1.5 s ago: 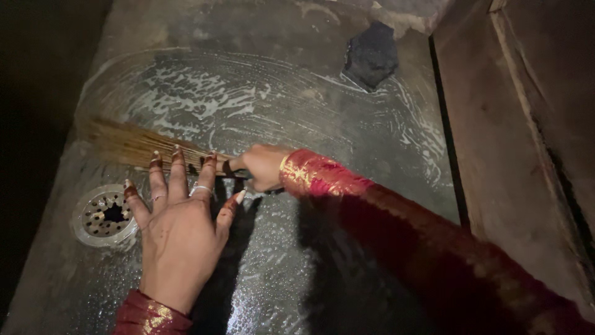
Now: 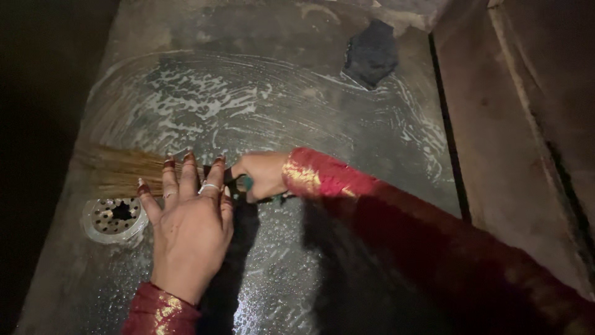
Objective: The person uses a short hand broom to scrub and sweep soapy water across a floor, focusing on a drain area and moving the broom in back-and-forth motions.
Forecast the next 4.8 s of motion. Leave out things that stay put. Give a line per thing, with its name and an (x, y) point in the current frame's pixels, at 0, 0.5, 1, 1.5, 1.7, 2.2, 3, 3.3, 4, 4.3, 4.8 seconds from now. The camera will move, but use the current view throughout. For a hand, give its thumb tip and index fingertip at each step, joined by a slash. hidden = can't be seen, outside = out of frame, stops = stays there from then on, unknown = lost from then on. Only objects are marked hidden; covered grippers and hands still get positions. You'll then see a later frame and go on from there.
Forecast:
short straw hand broom: (156, 175) (179, 121) (174, 152) (155, 155) (173, 164) (174, 136) (177, 133) (157, 173) (159, 162) (165, 168) (163, 175)
left hand: (227, 201)/(216, 161) (224, 196)/(215, 160) (220, 189)/(211, 156) (222, 190)/(213, 157) (221, 195)/(212, 158) (223, 197)/(216, 154) (227, 194)/(199, 144) (225, 191)/(200, 148) (222, 192)/(199, 151) (213, 197)/(199, 150) (222, 187)/(213, 163)
right hand: (251, 201)/(235, 188) (241, 161)/(200, 133) (263, 187)/(226, 160) (248, 190)/(238, 180) (257, 189)/(227, 178) (243, 179)/(229, 168) (238, 177)/(217, 158) (250, 203)/(240, 192) (248, 198)/(233, 186) (256, 193)/(217, 169) (255, 205)/(228, 196)

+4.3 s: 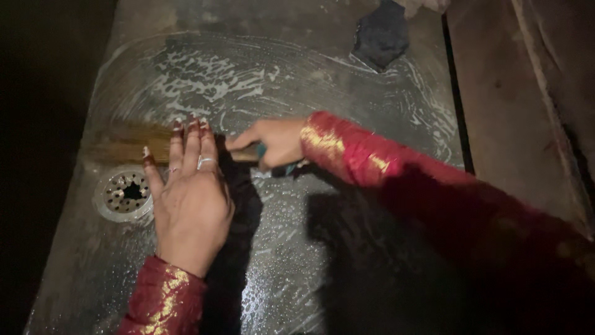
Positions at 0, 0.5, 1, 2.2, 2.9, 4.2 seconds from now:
short straw hand broom: (165, 146) (164, 154) (188, 113) (173, 73) (211, 57) (194, 78)
left hand: (214, 176)/(200, 127) (223, 165)/(214, 141) (227, 166)/(221, 132) (237, 139)/(233, 94) (234, 143)/(231, 106) (228, 149)/(223, 112)
right hand: (258, 173)/(219, 148) (257, 186)/(230, 177) (272, 143)/(228, 128) (235, 139)/(205, 114) (259, 105)/(230, 75) (245, 110)/(198, 87)

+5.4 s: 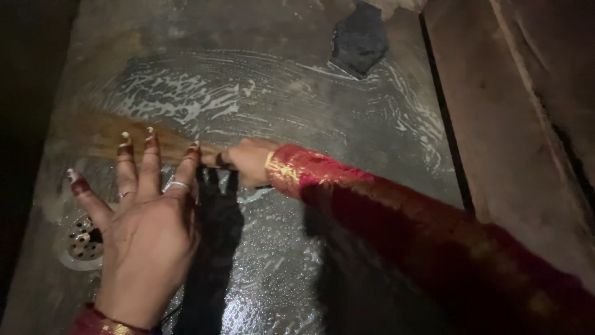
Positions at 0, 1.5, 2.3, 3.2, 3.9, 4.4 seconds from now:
short straw hand broom: (165, 146) (196, 96) (237, 99) (179, 137) (179, 146) (190, 128)
left hand: (189, 200)/(190, 152) (188, 199)/(173, 134) (196, 192)/(181, 141) (195, 199)/(186, 150) (197, 202)/(189, 148) (196, 201)/(178, 147)
right hand: (247, 177)/(201, 160) (258, 149)/(232, 129) (301, 159)/(266, 126) (259, 191)/(223, 172) (252, 199)/(232, 187) (249, 192)/(222, 162)

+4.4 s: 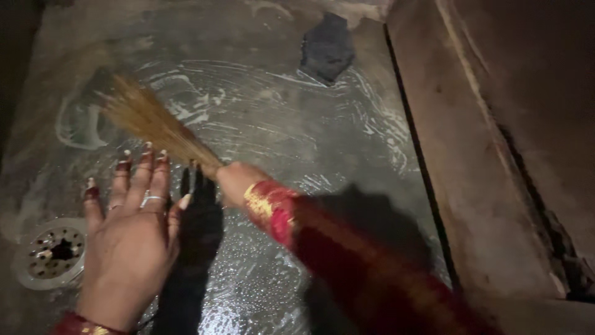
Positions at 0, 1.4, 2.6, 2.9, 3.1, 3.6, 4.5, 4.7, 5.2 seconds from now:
short straw hand broom: (170, 136) (195, 141) (159, 108) (139, 144) (151, 155) (178, 157) (202, 155) (220, 158) (184, 149)
left hand: (178, 208)/(158, 156) (204, 206)/(203, 199) (152, 153)/(138, 175) (144, 193)/(129, 213) (164, 208)/(145, 219) (187, 218)/(166, 222) (203, 215)/(188, 221) (212, 221)/(193, 214) (197, 204)/(181, 215)
right hand: (230, 197)/(202, 169) (219, 202)/(212, 166) (219, 135)/(223, 103) (206, 138)/(204, 105) (208, 146)/(202, 114) (212, 149)/(201, 118) (219, 158)/(206, 133) (215, 160)/(200, 135) (217, 156)/(203, 130)

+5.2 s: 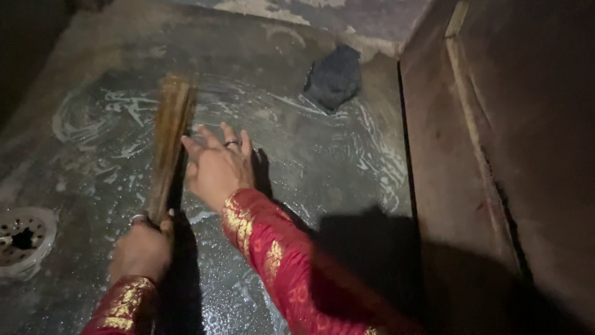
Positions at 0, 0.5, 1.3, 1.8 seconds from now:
short straw hand broom: (166, 156) (199, 159) (224, 164) (247, 164)
left hand: (170, 217)/(154, 225) (183, 222)/(165, 217) (195, 228)/(179, 226) (206, 236)/(191, 227)

